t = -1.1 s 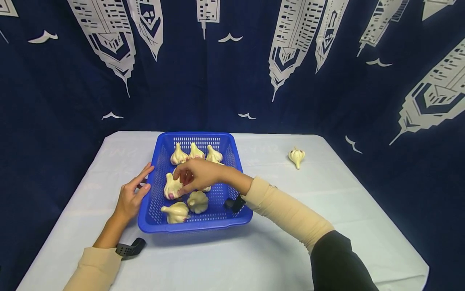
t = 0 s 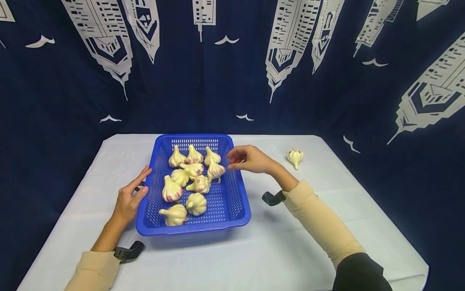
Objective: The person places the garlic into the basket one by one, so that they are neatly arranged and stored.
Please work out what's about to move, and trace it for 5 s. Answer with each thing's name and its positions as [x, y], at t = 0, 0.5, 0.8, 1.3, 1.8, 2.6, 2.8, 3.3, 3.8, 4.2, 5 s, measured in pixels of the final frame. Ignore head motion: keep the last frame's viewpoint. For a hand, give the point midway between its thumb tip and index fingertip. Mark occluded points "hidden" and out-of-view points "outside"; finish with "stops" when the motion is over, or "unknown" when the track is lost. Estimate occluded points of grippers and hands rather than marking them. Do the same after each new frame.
white garlic bulb: [295, 157] [295, 157] [295, 157] [295, 157] [295, 157] [294, 155] [293, 155] [290, 156] [288, 154] [286, 152] [281, 145]
right hand: [234, 163] [255, 158] [266, 151] [284, 144] [299, 146] [303, 154] [303, 155] [299, 157] [296, 155] [292, 152] [284, 143]

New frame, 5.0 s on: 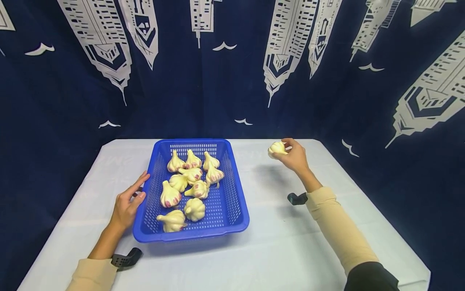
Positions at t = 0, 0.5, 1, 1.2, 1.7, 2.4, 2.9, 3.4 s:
white garlic bulb: [278, 150] [268, 150] [254, 154] [248, 157] [233, 165] [210, 194] [209, 213] [210, 216]
right hand: [282, 147] [272, 148] [260, 151] [254, 153] [238, 161] [216, 194] [214, 214] [216, 217]

